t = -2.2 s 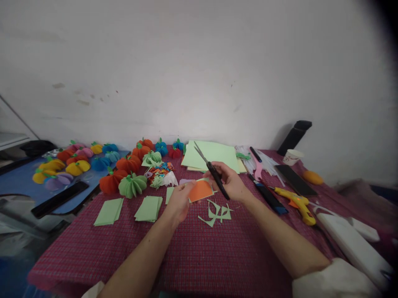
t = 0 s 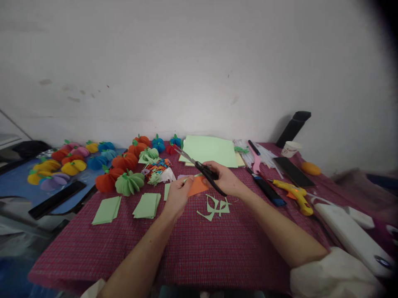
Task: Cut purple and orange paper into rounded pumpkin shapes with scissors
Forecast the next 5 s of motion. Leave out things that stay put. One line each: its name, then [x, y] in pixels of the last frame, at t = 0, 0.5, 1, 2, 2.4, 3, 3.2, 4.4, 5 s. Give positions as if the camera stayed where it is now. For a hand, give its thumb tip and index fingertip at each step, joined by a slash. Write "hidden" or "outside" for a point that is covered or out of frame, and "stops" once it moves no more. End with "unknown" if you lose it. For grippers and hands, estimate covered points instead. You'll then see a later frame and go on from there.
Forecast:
black-handled scissors: [200, 167] [203, 165] [209, 160] [212, 157] [206, 164] [212, 157] [205, 163] stops
orange template with folded green paper: [198, 185] [194, 182] [198, 175] [200, 172] [196, 177] [191, 176] [190, 176] [191, 177] [188, 175]
left hand: [193, 177]/[200, 180] [190, 175]/[195, 177] [188, 173]/[194, 174] [194, 176]/[199, 176] [199, 180]/[202, 179] [198, 180]/[197, 179] [196, 179]/[195, 179] [198, 181]/[198, 179] [195, 178]/[193, 177]
right hand: [205, 181]/[202, 166] [202, 182]/[202, 171] [207, 176]/[207, 165] [209, 174]/[210, 162] [205, 181]/[204, 167] [207, 175]/[209, 162] [205, 181]/[204, 165] stops

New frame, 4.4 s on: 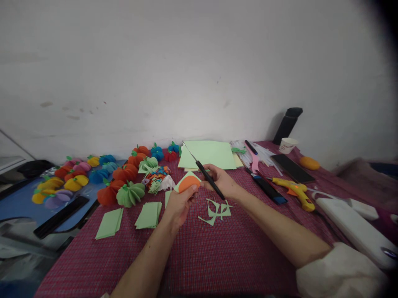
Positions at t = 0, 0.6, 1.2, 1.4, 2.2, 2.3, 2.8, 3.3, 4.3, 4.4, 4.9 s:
black-handled scissors: [202, 168] [202, 168] [205, 167] [205, 167] [204, 169] [203, 169] [203, 169] [204, 168] [194, 184] [195, 185] [204, 192]
orange template with folded green paper: [188, 183] [185, 181] [189, 182] [190, 182] [190, 184] [190, 184] [188, 184] [189, 185] [171, 180] [173, 180] [184, 184]
left hand: [196, 187]/[195, 185] [192, 184]/[191, 183] [193, 185]/[192, 184] [195, 186]/[195, 186] [198, 186]/[195, 183] [198, 186]/[194, 184] [194, 185]/[193, 185] [197, 186]/[194, 184] [179, 179]/[176, 179] [181, 180]/[178, 180] [192, 184]/[189, 184]
right hand: [201, 187]/[199, 172] [198, 184]/[200, 170] [202, 186]/[202, 171] [202, 185]/[202, 171] [200, 185]/[201, 171] [199, 185]/[200, 171] [200, 186]/[201, 171] [200, 185]/[201, 171] [199, 201]/[191, 193] [200, 201]/[193, 193] [208, 209]/[203, 202]

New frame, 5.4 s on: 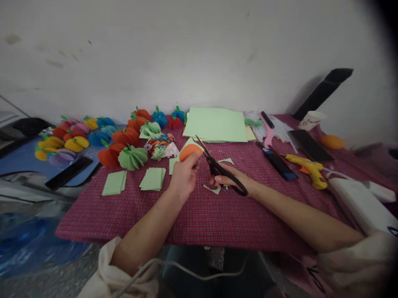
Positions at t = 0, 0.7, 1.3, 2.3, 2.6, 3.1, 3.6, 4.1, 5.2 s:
black-handled scissors: [213, 163] [213, 164] [212, 164] [213, 162] [214, 161] [217, 161] [222, 161] [236, 164] [214, 143]
orange template with folded green paper: [190, 151] [191, 151] [191, 151] [190, 151] [190, 151] [191, 151] [193, 152] [202, 156] [209, 163]
left hand: [200, 152]/[196, 153] [201, 153]/[197, 153] [201, 153]/[197, 152] [200, 152]/[197, 153] [200, 153]/[197, 153] [201, 153]/[198, 154] [204, 154]/[200, 153] [212, 159]/[209, 154] [222, 171]/[221, 165]
right hand: [215, 179]/[211, 175] [214, 179]/[212, 174] [213, 179]/[212, 174] [215, 179]/[211, 171] [216, 178]/[212, 171] [221, 177]/[215, 169] [227, 176]/[220, 169] [247, 182]/[229, 171] [217, 164]/[214, 148]

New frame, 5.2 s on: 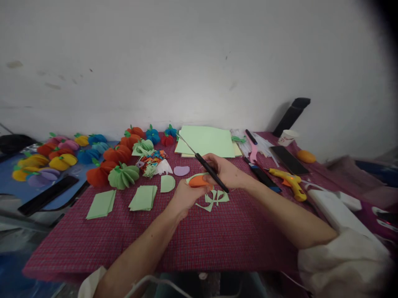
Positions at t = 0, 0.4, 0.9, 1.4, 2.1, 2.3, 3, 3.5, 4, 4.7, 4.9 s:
black-handled scissors: [203, 161] [218, 143] [215, 153] [214, 151] [213, 149] [213, 151] [214, 150] [213, 150] [206, 158] [187, 188] [187, 186]
orange template with folded green paper: [199, 180] [202, 164] [192, 167] [195, 172] [203, 176] [203, 177] [202, 176] [186, 168] [173, 163] [156, 159] [158, 160]
left hand: [211, 187]/[211, 182] [190, 168]/[198, 168] [198, 171]/[196, 165] [201, 174]/[200, 169] [208, 179]/[207, 174] [208, 179]/[207, 174] [207, 178]/[206, 173] [192, 170]/[191, 168] [178, 163]/[176, 162] [161, 159]/[158, 158] [164, 159]/[161, 159]
right hand: [207, 181]/[203, 166] [211, 162]/[212, 152] [202, 169]/[209, 159] [204, 168]/[209, 156] [208, 171]/[208, 157] [207, 172]/[209, 155] [207, 171]/[210, 155] [205, 166]/[209, 157] [203, 173]/[199, 171] [192, 195]/[187, 205] [189, 196]/[185, 202]

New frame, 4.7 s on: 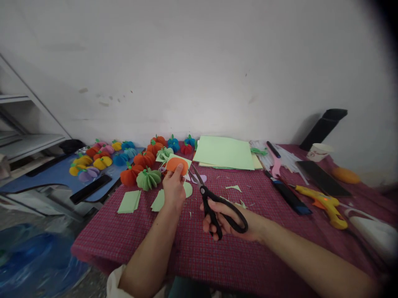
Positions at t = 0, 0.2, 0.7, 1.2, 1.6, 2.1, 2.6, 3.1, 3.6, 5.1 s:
black-handled scissors: [206, 195] [205, 193] [207, 190] [207, 188] [207, 187] [207, 187] [208, 187] [208, 186] [208, 185] [217, 188]
orange template with folded green paper: [178, 166] [180, 166] [190, 170] [192, 171] [192, 171] [192, 171] [192, 171] [193, 172] [193, 172] [198, 173]
left hand: [182, 166]/[179, 164] [185, 166]/[182, 166] [195, 171]/[194, 172] [199, 171]/[198, 176] [199, 171]/[197, 176] [198, 172]/[197, 175] [198, 172]/[196, 170] [199, 173]/[198, 176] [200, 172]/[199, 175] [204, 174]/[203, 171]
right hand: [210, 202]/[205, 212] [207, 202]/[202, 208] [204, 200]/[202, 204] [203, 199]/[202, 202] [204, 199]/[201, 201] [203, 199]/[202, 200] [205, 199]/[205, 199] [205, 199]/[202, 200] [204, 198]/[201, 196] [218, 202]/[215, 202]

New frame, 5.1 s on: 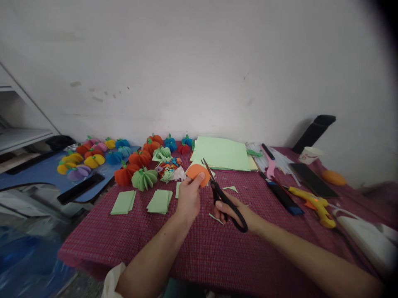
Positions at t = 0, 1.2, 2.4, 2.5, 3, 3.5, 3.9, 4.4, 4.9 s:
black-handled scissors: [216, 189] [220, 191] [224, 192] [225, 191] [225, 191] [226, 192] [227, 192] [227, 192] [231, 192]
orange template with folded green paper: [198, 174] [201, 176] [208, 180] stops
left hand: [204, 175]/[202, 171] [207, 176]/[206, 173] [214, 181]/[214, 179] stops
right hand: [217, 203]/[214, 203] [222, 206]/[218, 204] [227, 206]/[221, 203] [227, 206]/[221, 202] [228, 206]/[223, 207] [229, 206]/[223, 206] [231, 207]/[224, 206] [232, 207]/[226, 206] [237, 207]/[231, 206]

